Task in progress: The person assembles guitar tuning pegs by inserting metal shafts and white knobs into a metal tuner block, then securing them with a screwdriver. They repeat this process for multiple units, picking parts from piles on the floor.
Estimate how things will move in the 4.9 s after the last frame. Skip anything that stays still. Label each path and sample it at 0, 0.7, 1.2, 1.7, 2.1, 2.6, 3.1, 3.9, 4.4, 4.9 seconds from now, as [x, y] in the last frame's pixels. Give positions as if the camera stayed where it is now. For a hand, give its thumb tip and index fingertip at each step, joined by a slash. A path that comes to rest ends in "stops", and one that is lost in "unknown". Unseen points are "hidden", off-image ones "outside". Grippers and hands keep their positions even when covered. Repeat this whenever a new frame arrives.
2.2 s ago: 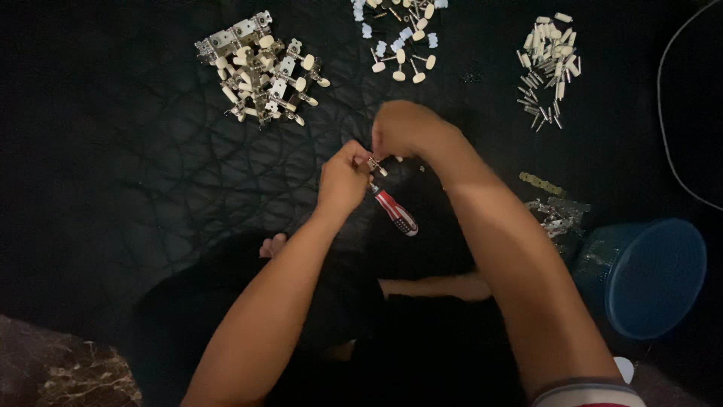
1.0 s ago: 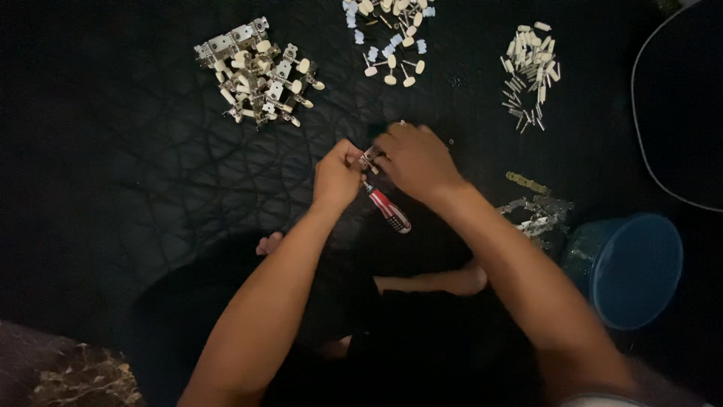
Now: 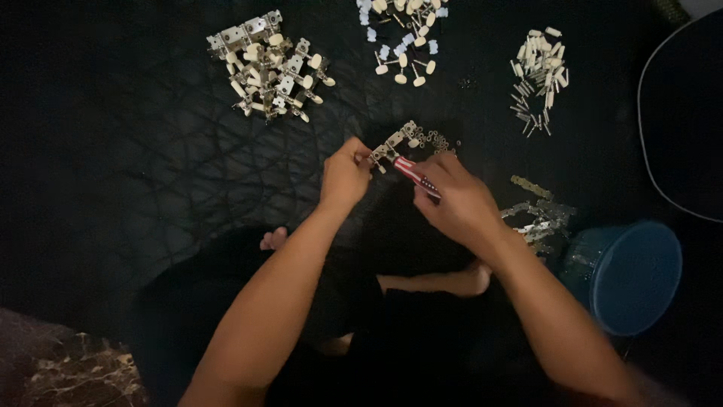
red flag-patterned screwdriver: [415, 175] [412, 175] [408, 162] [397, 151] [394, 144] [390, 147] hidden hidden [387, 151] hidden
three-peg guitar tuner assembly: [393, 141] [393, 142] [393, 142] [378, 158] [377, 159] stops
right hand: [416, 191]/[412, 169] [414, 191]/[409, 170] [404, 168]/[402, 158] [399, 160]/[399, 147] [393, 148]/[401, 137] [389, 158]/[396, 136] [379, 143]/[392, 136] [384, 152]/[383, 141] [387, 161]/[399, 138] [381, 145]/[399, 147]

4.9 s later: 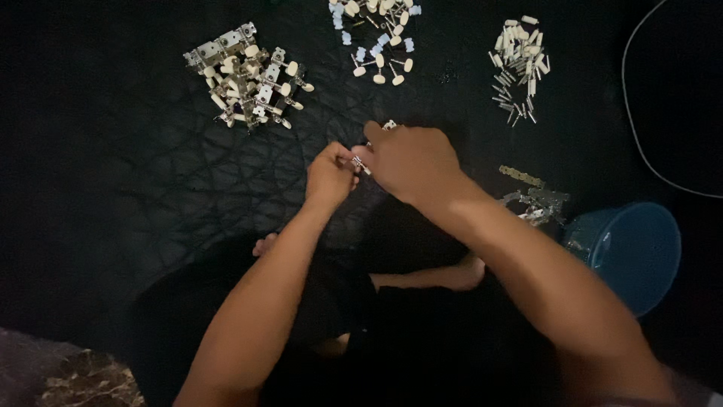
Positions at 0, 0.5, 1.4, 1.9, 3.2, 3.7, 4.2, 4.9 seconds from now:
red flag-patterned screwdriver: hidden hidden hidden hidden hidden [368, 156] [372, 163] [392, 210]
three-peg guitar tuner assembly: [360, 163] [360, 163] [366, 151] [358, 160] [360, 159] [366, 155] [375, 143] [391, 114]
left hand: [353, 165]/[355, 160] [355, 164]/[358, 162] [354, 166]/[357, 161] [353, 162]/[357, 160] [351, 165]/[356, 161] [350, 166]/[356, 163] [350, 165]/[353, 158] [382, 158]/[387, 136]
right hand: [360, 146]/[379, 146] [363, 150]/[370, 138] [365, 157]/[372, 151] [361, 164]/[363, 155] [357, 160]/[366, 157] [372, 166]/[378, 144] [372, 168]/[386, 157] [396, 223]/[399, 205]

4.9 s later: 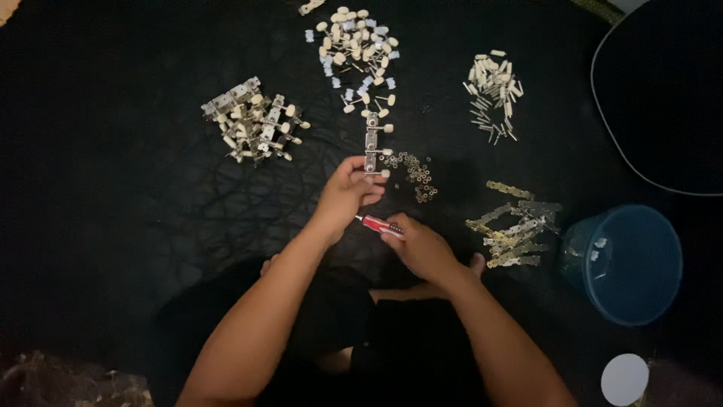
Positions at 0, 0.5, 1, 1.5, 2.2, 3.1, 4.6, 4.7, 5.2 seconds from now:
red flag-patterned screwdriver: [381, 226] [392, 233] [392, 233] [387, 220] [402, 200] [404, 214] [402, 223] [398, 224] [377, 225]
three-peg guitar tuner assembly: [373, 142] [396, 158] [402, 166] [367, 139] [371, 137] [390, 159] [338, 138] [329, 132] hidden
left hand: [368, 181]/[371, 161] [385, 194]/[388, 176] [393, 198]/[398, 185] [369, 174]/[368, 156] [368, 175]/[366, 154] [369, 187]/[375, 171] [343, 168]/[340, 158] [329, 160]/[330, 151] [238, 106]/[241, 98]
right hand: [385, 238]/[389, 222] [407, 201]/[412, 183] [405, 205]/[408, 197] [392, 233]/[390, 220] [405, 218]/[406, 194] [393, 223]/[407, 210] [395, 237]/[413, 225] [393, 234]/[409, 223] [376, 238]/[377, 217]

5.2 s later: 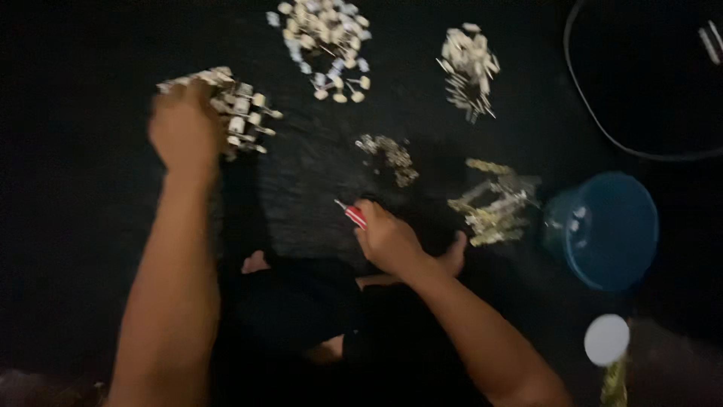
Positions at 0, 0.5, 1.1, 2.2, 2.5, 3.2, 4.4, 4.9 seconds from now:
red flag-patterned screwdriver: [357, 216] [379, 222] stops
metal tuner plate: hidden hidden hidden [470, 190] [484, 153] [357, 165] [322, 179] [380, 208]
white knob with metal shaft: hidden hidden hidden hidden hidden hidden [382, 202] [409, 195]
left hand: [200, 101]/[202, 92] [242, 133]/[219, 93] [380, 261]/[383, 234] [367, 262]/[373, 239] [392, 233]/[382, 195] [354, 176]/[362, 174] [343, 178]/[340, 179] [374, 216]/[384, 210]
right hand: [356, 229]/[356, 208] [403, 205]/[407, 184] [497, 181]/[499, 169] [486, 193]/[481, 189] [481, 168]/[483, 158] [384, 132]/[381, 121] [384, 208]/[385, 200] [403, 201]/[410, 184]

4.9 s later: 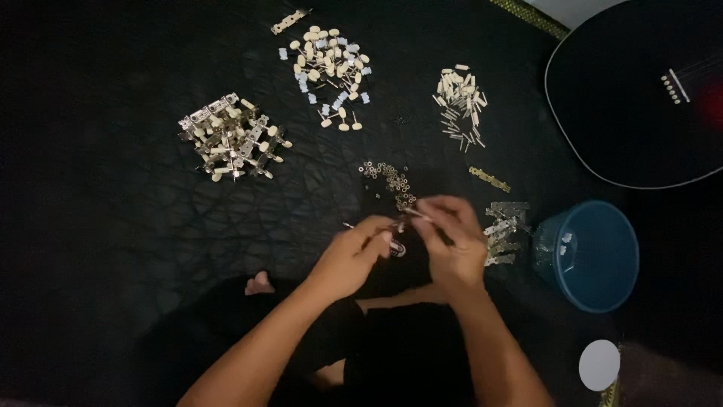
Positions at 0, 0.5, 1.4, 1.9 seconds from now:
metal tuner plate: [391, 226] [397, 232] [366, 209] [339, 184]
white knob with metal shaft: [419, 214] [406, 233] [374, 226] [350, 197]
left hand: [386, 233]/[394, 228] [390, 230]/[400, 224] [360, 212]/[365, 224] [333, 186]/[344, 206]
right hand: [414, 219]/[420, 203] [406, 239]/[409, 224] [418, 194]/[413, 190] [410, 188]/[415, 179]

